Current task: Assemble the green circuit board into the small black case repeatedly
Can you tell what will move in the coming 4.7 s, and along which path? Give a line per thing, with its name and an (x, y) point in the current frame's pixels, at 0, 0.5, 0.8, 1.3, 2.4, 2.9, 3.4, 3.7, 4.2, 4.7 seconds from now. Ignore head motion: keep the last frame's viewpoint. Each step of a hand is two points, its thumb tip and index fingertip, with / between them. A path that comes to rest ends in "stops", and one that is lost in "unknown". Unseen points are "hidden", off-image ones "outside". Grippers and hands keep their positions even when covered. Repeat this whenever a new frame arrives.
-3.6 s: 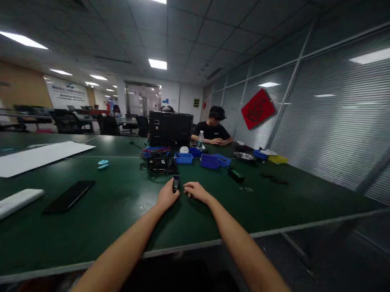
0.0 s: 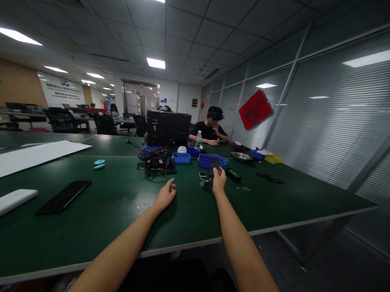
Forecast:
small black case: (215, 166) (217, 168) (219, 168) (189, 179) (190, 185) stops
green circuit board: (204, 180) (204, 180) (204, 180) (204, 180) (206, 177) (210, 177) (208, 179) (210, 178) (193, 172) (190, 176)
right hand: (215, 168)/(218, 166) (222, 167)/(219, 167) (224, 169)/(223, 168) (194, 176)/(192, 176) (207, 179)/(209, 179) (209, 180)/(214, 177) (212, 176)/(215, 178) (208, 180)/(215, 179) (196, 174)/(198, 171) (191, 179)/(194, 173)

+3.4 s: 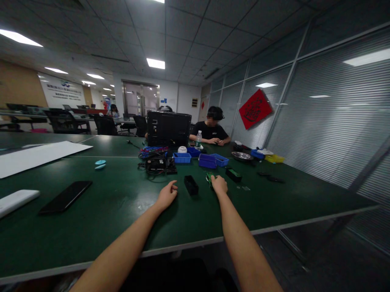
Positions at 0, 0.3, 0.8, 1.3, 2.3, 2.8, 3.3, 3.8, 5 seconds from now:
small black case: (191, 186) (191, 186) (191, 186) (191, 186) (191, 186) (191, 186) (188, 183) (190, 183) (206, 181)
green circuit board: (209, 179) (210, 178) (194, 172) (191, 176) (190, 178) (190, 178) (189, 179) (191, 180) (206, 177)
right hand: (213, 176)/(216, 178) (209, 180)/(215, 179) (197, 174)/(198, 170) (192, 179)/(195, 173) (189, 183)/(194, 180) (191, 181)/(194, 181) (190, 182)/(193, 183) (192, 185)/(195, 178) (206, 180)/(209, 177)

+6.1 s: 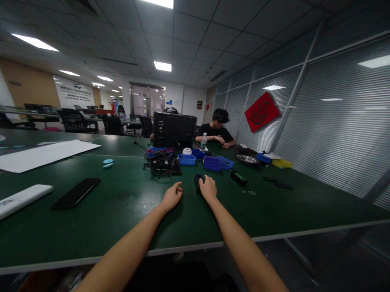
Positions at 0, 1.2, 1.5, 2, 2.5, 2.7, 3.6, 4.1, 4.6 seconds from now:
small black case: (199, 183) (175, 184) (158, 183) (118, 179) (119, 179) (126, 178) (165, 185) (180, 186) (191, 182)
left hand: (180, 193)/(182, 183) (174, 192)/(175, 180) (159, 189)/(158, 179) (125, 182)/(117, 177) (126, 180)/(115, 176) (132, 181)/(124, 176) (164, 191)/(163, 182) (183, 194)/(179, 182) (179, 192)/(179, 179)
right hand: (201, 179)/(205, 176) (193, 182)/(191, 185) (195, 182)/(194, 185) (195, 183)/(193, 185) (195, 183)/(193, 185) (195, 183)/(193, 185) (194, 184)/(192, 185) (194, 183)/(192, 185) (190, 187)/(195, 178)

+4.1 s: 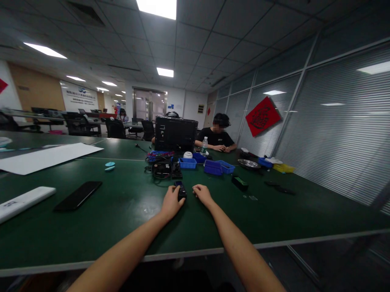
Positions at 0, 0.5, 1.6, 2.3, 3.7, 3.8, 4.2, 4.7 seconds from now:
small black case: (180, 190) (192, 186) (214, 184) (220, 177) (191, 197) stops
right hand: (194, 188)/(192, 189) (191, 192)/(196, 182) (220, 179)/(218, 185) (223, 181)/(220, 179) (212, 183)/(216, 181) (211, 185)/(215, 182) (214, 181)/(215, 184) (209, 186)/(212, 183)

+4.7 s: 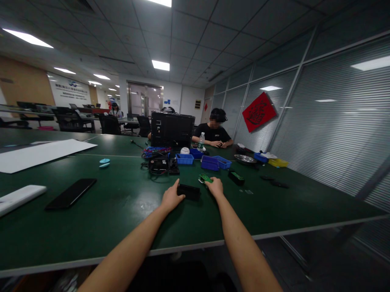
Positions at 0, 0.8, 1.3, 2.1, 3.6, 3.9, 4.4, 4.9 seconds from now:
small black case: (189, 192) (188, 190) (187, 191) (210, 181) (193, 181) (195, 183) (178, 184) (177, 185)
green circuit board: (205, 178) (187, 183) (187, 187) (210, 177) hidden hidden hidden hidden
left hand: (183, 196)/(178, 179) (182, 195)/(176, 177) (182, 195)/(176, 178) (181, 194)/(176, 178) (181, 194)/(177, 179) (181, 193)/(177, 179) (183, 189)/(176, 177) (181, 194)/(182, 187)
right hand: (206, 181)/(209, 178) (194, 187)/(191, 179) (193, 187)/(191, 179) (214, 177)/(216, 181) (191, 185)/(195, 180) (204, 176)/(202, 177) (190, 185)/(186, 186) (190, 186)/(187, 186)

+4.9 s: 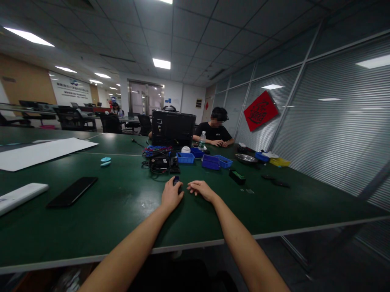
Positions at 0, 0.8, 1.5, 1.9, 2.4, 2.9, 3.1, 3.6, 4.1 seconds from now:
small black case: (177, 184) (122, 177) (160, 181) (179, 184) (195, 179) (197, 176) (198, 176) (198, 172) (208, 175)
left hand: (182, 193)/(182, 185) (129, 182)/(128, 177) (166, 188)/(165, 178) stops
right hand: (190, 185)/(188, 185) (191, 185)/(189, 185) (191, 185)/(189, 185) (185, 184)/(189, 177) (193, 185)/(200, 175) (198, 179)/(204, 172) (202, 176)/(206, 170) (203, 174)/(206, 169) (210, 175)/(214, 176)

